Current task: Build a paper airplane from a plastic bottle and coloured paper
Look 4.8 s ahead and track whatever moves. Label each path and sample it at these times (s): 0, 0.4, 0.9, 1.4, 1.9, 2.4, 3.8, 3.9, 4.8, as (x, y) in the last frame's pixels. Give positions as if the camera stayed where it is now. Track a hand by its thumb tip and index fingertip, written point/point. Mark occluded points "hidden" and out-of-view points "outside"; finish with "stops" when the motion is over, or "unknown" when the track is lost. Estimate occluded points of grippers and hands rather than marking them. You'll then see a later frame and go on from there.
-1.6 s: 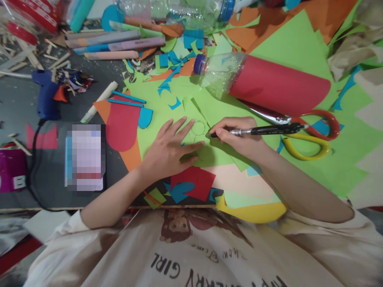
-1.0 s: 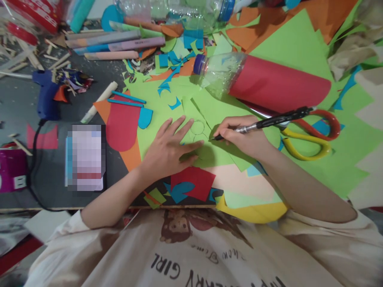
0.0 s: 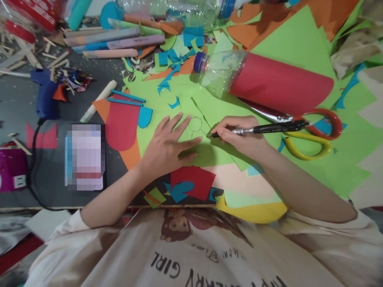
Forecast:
black pen: (259, 129) (261, 126) (257, 134) (257, 132) (258, 132) (255, 138) (264, 124) (263, 124) (255, 124)
green paper strip with propeller outline: (197, 129) (197, 129) (194, 126) (194, 126) (193, 126) (194, 127) (203, 146) (203, 149) (202, 149)
left hand: (195, 152)/(200, 141) (193, 151)/(198, 140) (193, 149)/(197, 138) (193, 149)/(196, 138) (193, 150)/(197, 138) (193, 150)/(197, 138) (199, 160)/(204, 149) (200, 160)/(203, 150) (200, 159)/(202, 152)
right hand: (217, 131)/(216, 140) (217, 132)/(217, 141) (215, 131)/(214, 141) (214, 136)/(215, 145) (215, 135)/(216, 147) (214, 141)/(216, 153) (216, 118)/(218, 125) (218, 117)/(217, 125) (235, 109)/(217, 109)

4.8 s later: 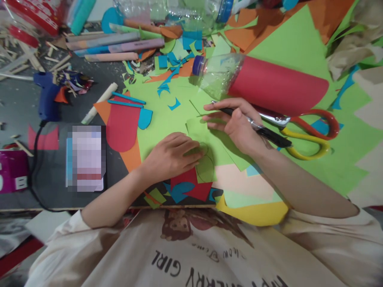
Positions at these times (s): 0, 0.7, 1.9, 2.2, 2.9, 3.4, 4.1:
black pen: (253, 125) (248, 128) (245, 130) (241, 133) (239, 134) (239, 134) (240, 131)
right hand: (232, 110)/(216, 111) (201, 133)/(221, 144) (204, 134)/(215, 142) (204, 133)/(213, 140) (201, 131)/(209, 138) (200, 130)/(208, 135) (203, 122)/(213, 130)

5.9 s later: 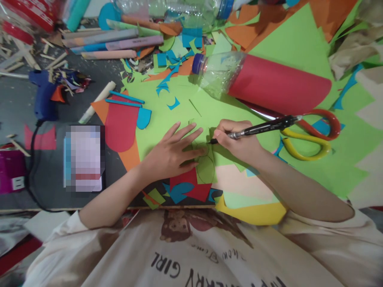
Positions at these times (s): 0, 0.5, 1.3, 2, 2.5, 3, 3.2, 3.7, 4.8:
black pen: (253, 130) (257, 126) (262, 123) (260, 120) (260, 120) (261, 120) (260, 122) (255, 123) (259, 120)
green paper strip with propeller outline: (203, 151) (203, 151) (203, 150) (204, 158) stops
right hand: (213, 131)/(231, 140) (217, 128)/(233, 137) (220, 119)/(229, 132) (219, 127)/(234, 136) (219, 126)/(235, 134) (218, 122)/(233, 133) (217, 122)/(231, 133) (215, 119)/(226, 131) (217, 120)/(228, 131)

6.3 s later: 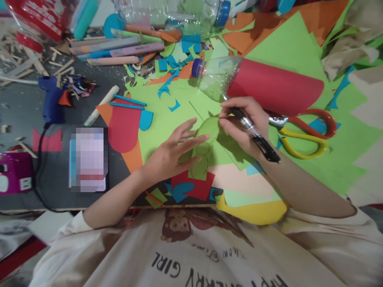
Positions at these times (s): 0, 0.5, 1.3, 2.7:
black pen: (253, 132) (254, 124) hidden (200, 141)
green paper strip with propeller outline: (203, 147) (196, 127) (196, 118) (155, 133)
scissors with red and yellow handles: (287, 125) (287, 125) (287, 125) (299, 131)
left hand: (197, 157)/(208, 140) (189, 145)/(195, 120) (200, 138)/(199, 118) (185, 128)/(186, 143)
right hand: (219, 121)/(220, 111) (226, 115)/(225, 103) (207, 142)/(215, 137) (311, 149)/(306, 124)

